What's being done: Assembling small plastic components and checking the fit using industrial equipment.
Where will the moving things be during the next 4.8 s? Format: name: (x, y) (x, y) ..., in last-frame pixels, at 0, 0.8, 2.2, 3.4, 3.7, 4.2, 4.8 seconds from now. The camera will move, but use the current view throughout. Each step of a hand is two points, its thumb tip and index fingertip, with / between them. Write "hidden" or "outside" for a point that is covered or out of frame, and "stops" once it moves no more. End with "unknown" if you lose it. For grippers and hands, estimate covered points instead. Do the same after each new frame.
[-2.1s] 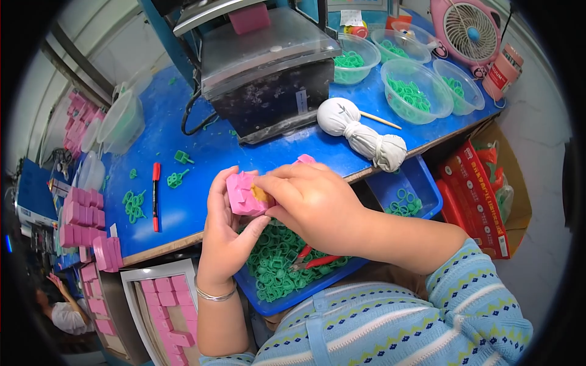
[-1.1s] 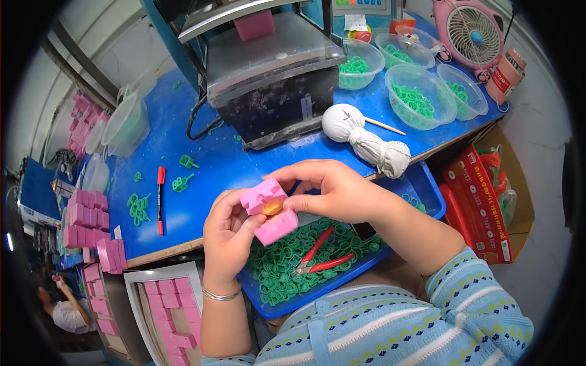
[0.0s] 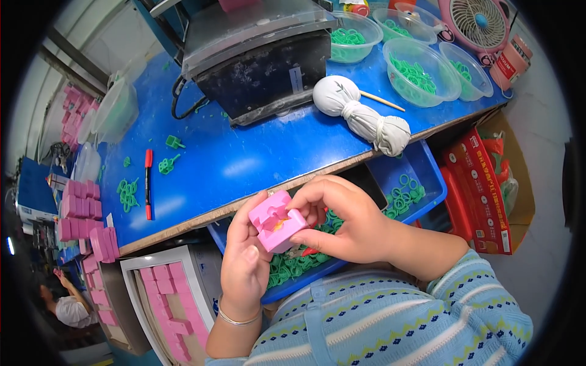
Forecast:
pink rubber mold block: (277, 221) (282, 243) (291, 229) (279, 235) (271, 240) (284, 240) (294, 230)
left hand: (266, 241)/(258, 190) (286, 266)/(267, 217) (307, 252)/(230, 216) (306, 251)/(241, 205) (311, 265)/(238, 208) (316, 261)/(248, 208) (307, 254)/(286, 216)
right hand: (296, 246)/(293, 209) (293, 261)/(292, 221) (288, 238)/(266, 212) (292, 228)/(266, 209) (298, 207)/(267, 210) (309, 213)/(285, 220) (299, 219)/(267, 204)

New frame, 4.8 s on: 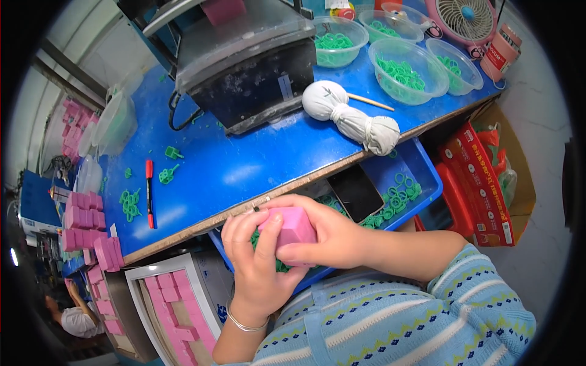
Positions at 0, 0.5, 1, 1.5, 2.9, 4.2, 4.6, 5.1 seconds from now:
pink rubber mold block: (291, 231) (234, 194) (203, 195) (200, 166) (248, 43) (234, 6) hidden hidden
pink rubber mold block: (223, 11) (223, 11) (268, 126) hidden hidden (212, 169) stops
clear plastic plate: (242, 38) (240, 39) (278, 181) (295, 232) (292, 132) (233, 41) (236, 48) (239, 53)
left hand: (306, 255)/(282, 218) (250, 218)/(216, 172) (248, 218)/(149, 163) (232, 194)/(183, 152) (227, 176)/(208, 155) (230, 177)/(196, 156) (231, 176)/(194, 152) (233, 177)/(189, 150)
right hand: (294, 221)/(265, 208) (292, 24)/(262, 60) (339, 214)/(284, 185) (336, 261)/(297, 240) (374, 160)/(284, 132) (268, 23)/(253, 60) (273, 34)/(256, 70) (280, 36)/(266, 70)

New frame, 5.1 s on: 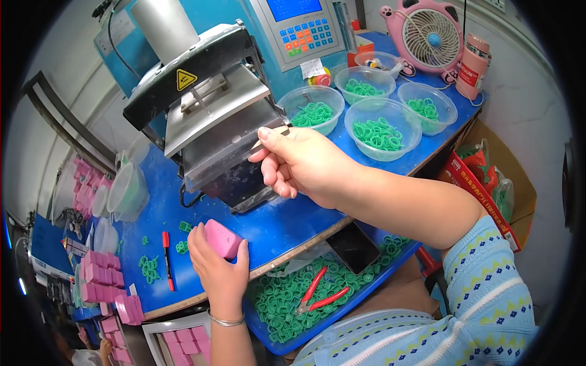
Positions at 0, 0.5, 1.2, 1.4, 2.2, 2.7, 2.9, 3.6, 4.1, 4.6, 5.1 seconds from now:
pink rubber mold block: (223, 239) (220, 240) (216, 296) (170, 342) outside hidden hidden hidden hidden hidden hidden
pink rubber mold block: hidden hidden hidden hidden hidden (219, 299) (252, 261) (259, 257) (262, 250) (250, 259) (260, 262)
green molded ring with stem: hidden hidden hidden hidden hidden hidden hidden hidden (249, 256) (262, 254) (292, 221)
pink and yellow mold insert half: hidden hidden hidden hidden hidden hidden hidden hidden hidden (258, 245) (279, 210)
pink and yellow mold insert half: hidden hidden hidden hidden hidden hidden hidden hidden hidden (265, 267) (303, 238)
left hand: (241, 245)/(199, 225) (240, 246)/(194, 226) (229, 300)/(190, 296) (182, 343)/(152, 342) outside (230, 319)/(198, 283) (263, 279)/(231, 242) (279, 271)/(244, 243) (244, 268)/(220, 245) (241, 274)/(227, 243) (263, 276)/(226, 247)
right hand: (262, 129)/(255, 160) (251, 123)/(252, 150) (259, 108)/(275, 135) (275, 97)/(292, 126) (278, 123)/(292, 155) (266, 309)/(246, 271) (258, 288)/(245, 240) (264, 278)/(254, 238) (292, 237)/(278, 210) (275, 273)/(260, 238) (298, 259)/(261, 208)

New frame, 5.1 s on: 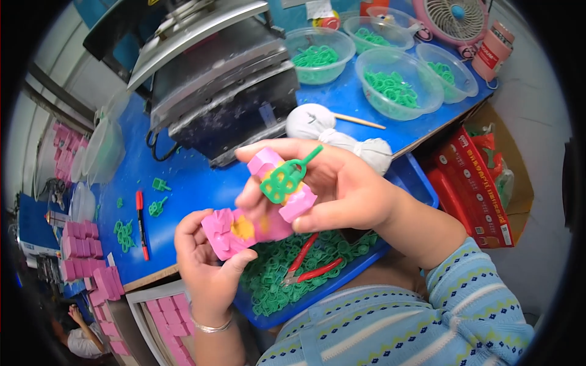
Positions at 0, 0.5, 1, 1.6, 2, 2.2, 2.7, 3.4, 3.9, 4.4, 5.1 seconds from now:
pink rubber mold block: (240, 230) (229, 174) stops
green molded ring with stem: (283, 180) (308, 246) (294, 271) (294, 271) (289, 269) (288, 267) (295, 277) (303, 272) (289, 290) (294, 287) (286, 291)
pink and yellow mold insert half: (266, 165) (289, 255) (278, 283) (278, 285) (272, 279) (272, 276) (283, 289) (266, 300) (275, 305) (279, 298) (276, 299)
pink and yellow mold insert half: (297, 203) (327, 242) (313, 264) (311, 255) (305, 253) (301, 253) (310, 274) (317, 269) (300, 270) (300, 277) (301, 288)
left hand: (244, 248)/(200, 210) (298, 271)/(250, 223) (302, 291)/(275, 268) (294, 292)/(269, 274) (287, 283)/(266, 270) (294, 283)/(268, 256) (300, 288)/(278, 272) (271, 303)/(268, 282) (305, 287)/(290, 270) (313, 293)/(292, 275) (299, 295)/(285, 277)
right hand: (288, 231)/(242, 161) (344, 248)/(271, 259) (313, 288)/(295, 256) (307, 270)/(306, 255) (300, 268)/(298, 256) (294, 267)/(295, 256) (299, 256)/(307, 259) (308, 249)/(314, 258) (294, 279)/(296, 269) (294, 275)/(304, 265) (298, 281)/(305, 269)

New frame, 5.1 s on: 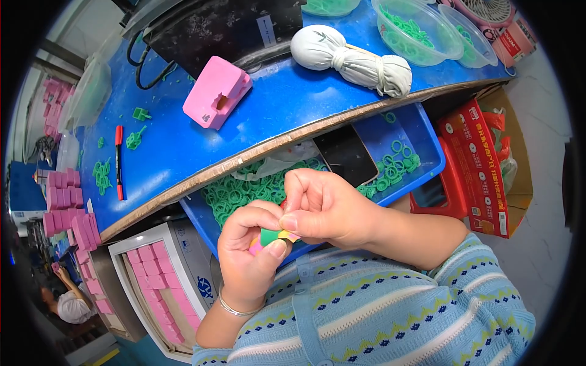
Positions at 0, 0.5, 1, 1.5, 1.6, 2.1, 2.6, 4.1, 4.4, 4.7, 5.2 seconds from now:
green molded ring with stem: (270, 237) (228, 223) (261, 236) (264, 242) (263, 243) (263, 246) hidden hidden hidden hidden hidden
pink and yellow mold insert half: (256, 247) (230, 245) (235, 252) (230, 256) (230, 257) (232, 258) (222, 227) (267, 244) (256, 217) (253, 207) (222, 202)
pink and yellow mold insert half: (288, 235) (324, 188) hidden hidden hidden hidden (312, 207) (288, 235) (274, 221) (269, 215) (232, 222)
left hand: (285, 244)/(270, 221) (198, 233)/(217, 201) (274, 255)/(241, 212) (279, 260)/(250, 229) (278, 260)/(250, 231) (279, 263)/(246, 237) (211, 231)/(212, 199) (273, 256)/(249, 221) (265, 233)/(274, 187) (259, 218)/(265, 180) (212, 210)/(238, 196)
right hand: (285, 226)/(295, 212) (313, 172)/(306, 191) (286, 239)/(288, 238) (289, 243)/(289, 239) (289, 245)/(290, 240) (288, 246)/(290, 241) (291, 222)/(302, 208) (283, 265)/(272, 231) (280, 230)/(268, 205) (283, 230)/(272, 207) (319, 127)/(314, 83)

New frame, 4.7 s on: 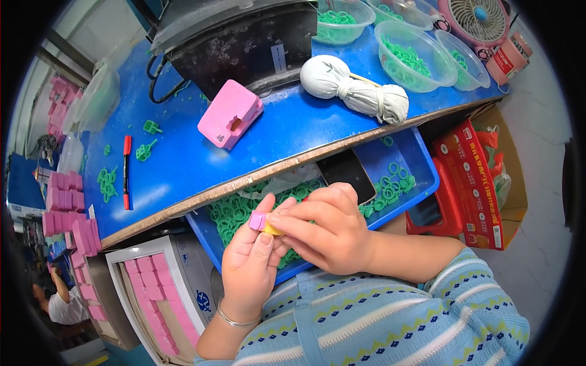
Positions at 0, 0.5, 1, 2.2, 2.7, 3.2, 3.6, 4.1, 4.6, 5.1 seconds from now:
white cloth powder pouch: (353, 89) (353, 89) (271, 219) (289, 220) (345, 95) (356, 103) stops
pink and yellow mold insert half: (261, 222) (230, 217) hidden hidden (238, 221) (244, 231) (260, 232) (259, 232) (268, 247) (277, 241)
pink and yellow mold insert half: (276, 230) (240, 236) hidden hidden (253, 235) (261, 246) (282, 239) (282, 249) (288, 264) (290, 260)
left hand: (267, 232)/(272, 197) (220, 223)/(246, 211) (193, 218)/(253, 187) (195, 213)/(246, 185) (223, 223)/(233, 195) (245, 236)/(243, 194) (256, 278)/(243, 192) (265, 242)/(248, 196) (277, 258)/(261, 197) (265, 252)/(264, 194)
right hand: (288, 245)/(279, 222) (325, 150)/(323, 110) (297, 237)/(263, 225) (312, 242)/(284, 238) (358, 121)/(339, 96) (271, 262)/(267, 235) (280, 246)/(273, 224) (288, 266)/(267, 212) (289, 272)/(266, 230) (290, 268)/(269, 227)

